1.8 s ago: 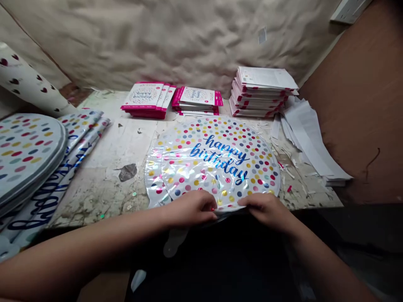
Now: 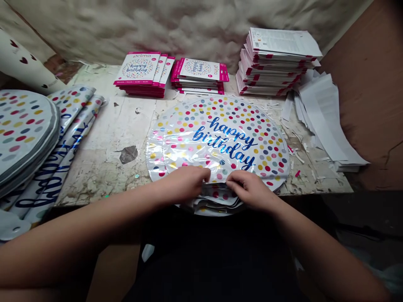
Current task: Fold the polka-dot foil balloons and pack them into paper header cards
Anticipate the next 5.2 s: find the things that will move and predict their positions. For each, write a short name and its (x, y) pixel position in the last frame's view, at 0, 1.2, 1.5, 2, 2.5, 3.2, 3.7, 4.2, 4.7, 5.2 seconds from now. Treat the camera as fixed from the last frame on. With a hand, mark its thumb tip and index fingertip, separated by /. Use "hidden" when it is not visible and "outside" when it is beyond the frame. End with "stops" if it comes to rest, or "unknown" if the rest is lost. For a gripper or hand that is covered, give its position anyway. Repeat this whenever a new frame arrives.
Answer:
polka-dot foil birthday balloon: (225, 147) (222, 154) (223, 159) (218, 158) (222, 161) (229, 164) (225, 163) (232, 138) (232, 134) (238, 36)
left hand: (198, 187)/(204, 186) (177, 123)/(176, 131) (211, 149)/(210, 136) (220, 160)/(215, 139) (234, 164)/(228, 142) (238, 168)/(228, 142) (238, 172)/(228, 141) (214, 176)/(207, 153) (162, 146)/(166, 149) (187, 160)/(188, 144)
right hand: (228, 184)/(227, 190) (271, 128)/(274, 134) (264, 129)/(268, 133) (250, 155)/(249, 147) (237, 152)/(235, 135) (274, 131)/(272, 136) (268, 128)/(266, 123) (186, 143)/(180, 140) (179, 157)/(179, 137) (257, 64)/(247, 42)

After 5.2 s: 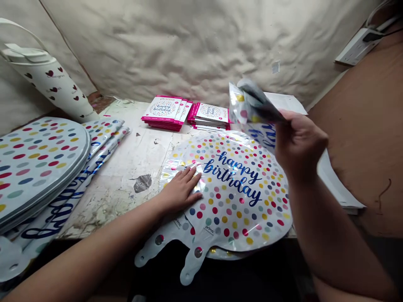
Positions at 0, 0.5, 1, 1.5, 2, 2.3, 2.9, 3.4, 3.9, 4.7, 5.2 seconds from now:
polka-dot foil birthday balloon: (258, 113) (218, 195) (218, 190) (214, 199) (219, 189) (218, 186) (237, 184) (239, 183) (225, 191) (223, 192) (227, 190)
left hand: (201, 193)/(201, 176) (183, 151)/(184, 159) (206, 152)/(209, 155) (213, 174)/(219, 163) (200, 166)/(203, 156) (188, 168)/(194, 159) (222, 190)/(227, 190) (225, 195)/(227, 164) (182, 175)/(187, 164) (231, 247)/(229, 246) (233, 208)/(236, 208)
right hand: (271, 131)/(264, 117) (235, 221)/(223, 215) (235, 219)/(223, 212) (236, 218)/(226, 213) (231, 219)/(228, 221) (223, 222)/(229, 218) (270, 159)/(262, 164) (303, 143)/(294, 150) (226, 235)/(215, 228) (240, 243)/(235, 242) (245, 228)/(232, 222)

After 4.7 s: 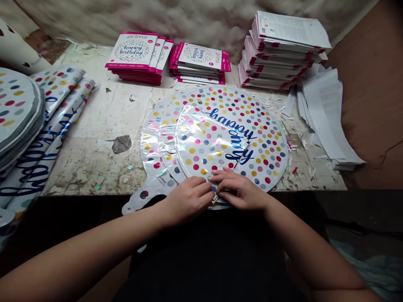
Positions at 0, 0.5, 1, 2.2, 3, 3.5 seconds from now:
polka-dot foil birthday balloon: (208, 151) (211, 148) (210, 151) (207, 149) (220, 179) (205, 150)
left hand: (213, 200)/(212, 199) (215, 164)/(220, 165) (222, 155)/(231, 142) (219, 178)/(220, 157) (195, 173)/(204, 172) (202, 154)/(197, 144)
right hand: (222, 196)/(217, 195) (229, 184)/(216, 179) (247, 154)/(241, 162) (240, 162)/(231, 155) (229, 178)/(223, 173) (221, 146)/(230, 156)

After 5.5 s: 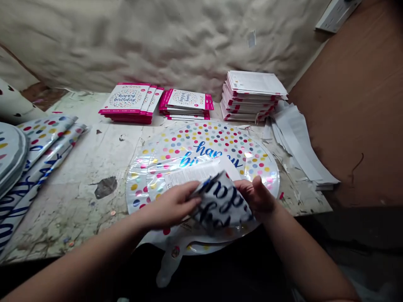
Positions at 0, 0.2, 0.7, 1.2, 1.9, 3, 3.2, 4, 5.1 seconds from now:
polka-dot foil birthday balloon: (222, 203) (236, 165) (250, 162) (246, 174) (230, 132) hidden hidden hidden hidden
pink and white paper header card: (201, 174) (203, 193) (201, 190) (201, 187) (222, 164) (205, 169) (201, 179) (209, 223) (216, 193)
left hand: (204, 200)/(207, 199) (211, 167)/(217, 161) (226, 178)/(227, 176) (234, 185)/(232, 181) (217, 155)/(210, 128) (197, 189)/(177, 142) unknown
right hand: (234, 196)/(222, 194) (244, 172)/(243, 171) (257, 165)/(258, 166) (255, 175)/(253, 177) (241, 163)/(236, 157) (216, 184)/(223, 151) (226, 166)/(225, 153) (204, 188)/(200, 191) (240, 190)/(241, 172)

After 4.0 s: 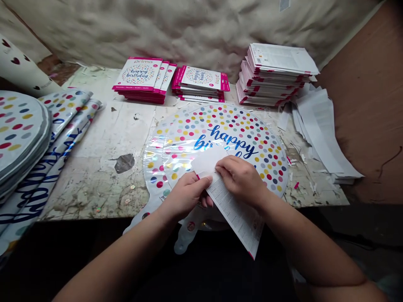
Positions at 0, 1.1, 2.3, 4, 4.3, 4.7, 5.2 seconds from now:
pink and white paper header card: (232, 200) (234, 173) (215, 157) (204, 75) stops
polka-dot foil birthday balloon: (225, 154) (225, 154) (225, 154) (225, 154) (225, 154) (229, 157) (230, 160)
left hand: (214, 178)/(214, 194) (224, 194)/(229, 182) (210, 180)/(211, 185) (196, 81)/(205, 79) (197, 84)/(201, 72) (228, 223)/(226, 219) (229, 208)/(222, 207)
right hand: (221, 169)/(216, 171) (257, 174)/(258, 157) (227, 188)/(218, 180) (265, 170)/(262, 160) (250, 204)/(245, 192) (259, 208)/(242, 200) (251, 214)/(244, 204)

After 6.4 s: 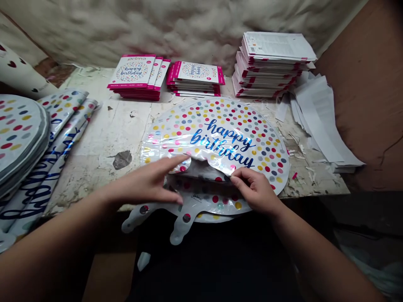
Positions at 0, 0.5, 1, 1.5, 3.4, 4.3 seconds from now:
polka-dot foil birthday balloon: (224, 151) (220, 150) (222, 154) (221, 157) (220, 139) (209, 137)
left hand: (180, 194)/(189, 161) (177, 185)/(196, 178) (184, 125)/(180, 118) (213, 159)/(212, 140) (208, 176)/(203, 156) (177, 154)/(175, 158)
right hand: (233, 178)/(233, 184) (280, 176)/(267, 162) (264, 131)/(267, 136) (263, 121)/(271, 126) (178, 143)/(171, 138) (181, 145)/(178, 146)

